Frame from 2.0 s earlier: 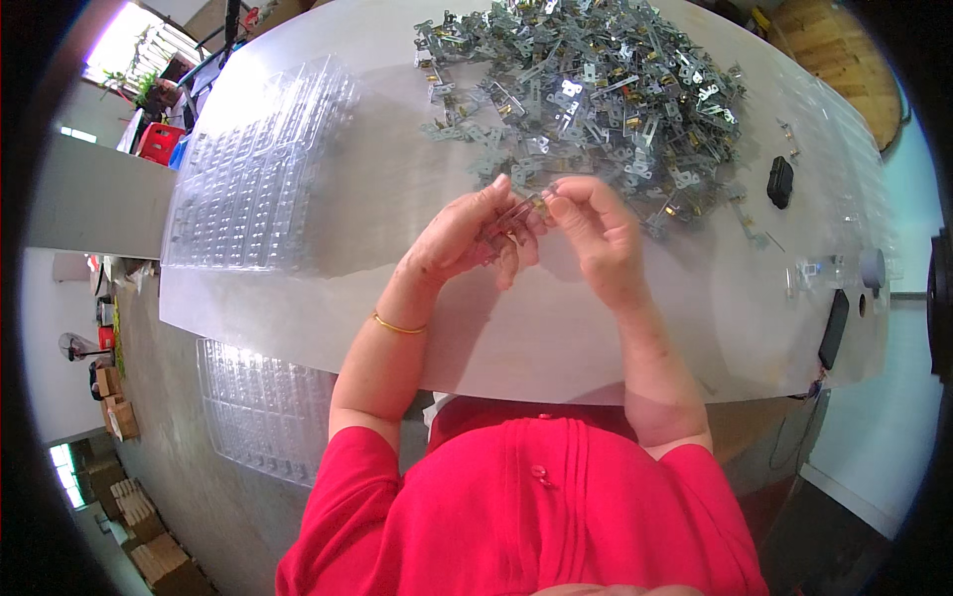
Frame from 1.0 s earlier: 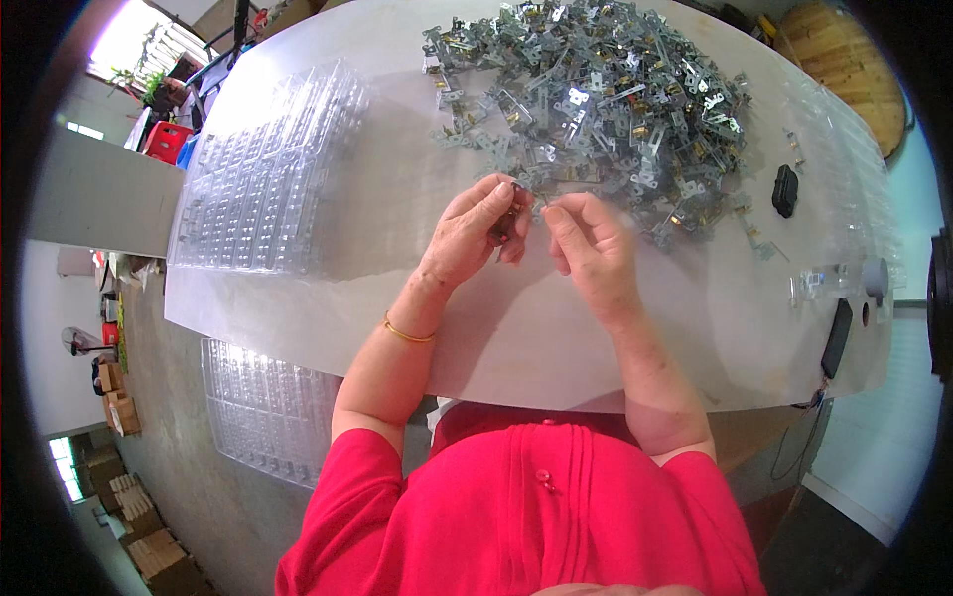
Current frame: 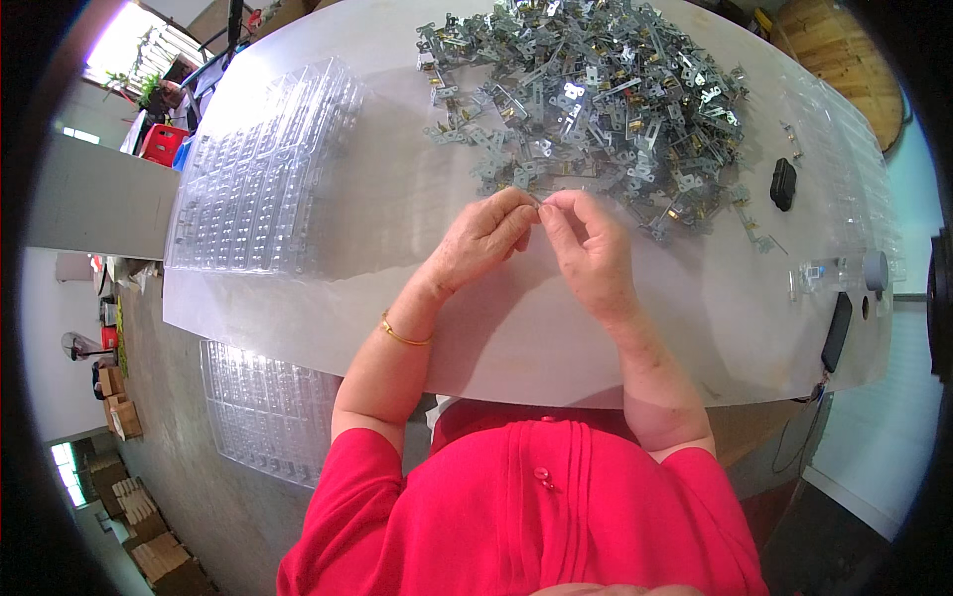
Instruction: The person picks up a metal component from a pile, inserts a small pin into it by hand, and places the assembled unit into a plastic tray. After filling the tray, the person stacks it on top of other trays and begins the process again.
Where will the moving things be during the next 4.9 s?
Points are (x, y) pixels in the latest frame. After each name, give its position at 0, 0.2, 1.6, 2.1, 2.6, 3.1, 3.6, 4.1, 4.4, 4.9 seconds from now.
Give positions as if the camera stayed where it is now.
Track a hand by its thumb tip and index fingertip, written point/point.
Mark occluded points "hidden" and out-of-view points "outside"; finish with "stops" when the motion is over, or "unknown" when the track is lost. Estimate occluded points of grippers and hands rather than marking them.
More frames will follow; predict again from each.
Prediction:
small metal bracket component: (533, 206) (544, 217) (535, 207) (553, 224) (538, 215) (529, 194) (532, 192) (529, 198) (525, 188) (446, 158)
thin metal pin: (538, 200) (562, 186) hidden (562, 180) (564, 180) (568, 178) (544, 198) (548, 201) (541, 205) (520, 213)
left hand: (534, 209)/(533, 224) (542, 217)/(541, 231) (524, 204)/(526, 224) (545, 230)/(542, 237) (528, 214)/(543, 203) (525, 216)/(532, 178) (533, 220)/(529, 172) (536, 225)/(536, 176) (526, 214)/(523, 167) (435, 170)/(438, 173)
right hand: (547, 208)/(552, 205) (563, 199)/(565, 194) (559, 206)/(548, 203) (561, 196)/(558, 190) (570, 190)/(566, 190) (579, 189)/(581, 184) (557, 207)/(561, 206) (554, 212)/(562, 212) (551, 214)/(559, 213) (534, 223)/(541, 220)

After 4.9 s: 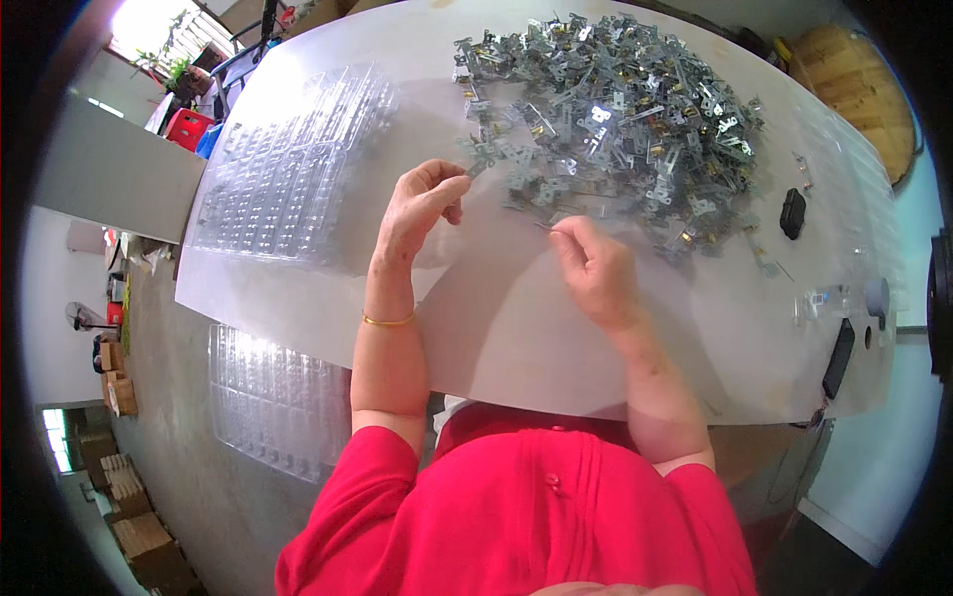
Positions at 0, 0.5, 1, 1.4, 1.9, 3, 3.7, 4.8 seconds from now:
small metal bracket component: (476, 168) (479, 176) (467, 176) (474, 178) (442, 156) (249, 119) hidden hidden
thin metal pin: (543, 226) (538, 231) (535, 232) (546, 235) (554, 228) (426, 345) (425, 350) (450, 357)
left hand: (465, 179)/(467, 182) (468, 191)/(463, 193) (461, 187)/(450, 182) (467, 196)/(459, 195) (419, 177)/(413, 169) (242, 131)/(238, 132) (238, 135)/(235, 135) (498, 174)/(500, 163)
right hand: (556, 237)/(563, 234) (551, 240)/(557, 237) (549, 241)/(556, 238) (557, 243)/(560, 240) (562, 237)/(563, 238) (440, 348)/(437, 339) (438, 353)/(436, 344) (471, 357)/(465, 351)

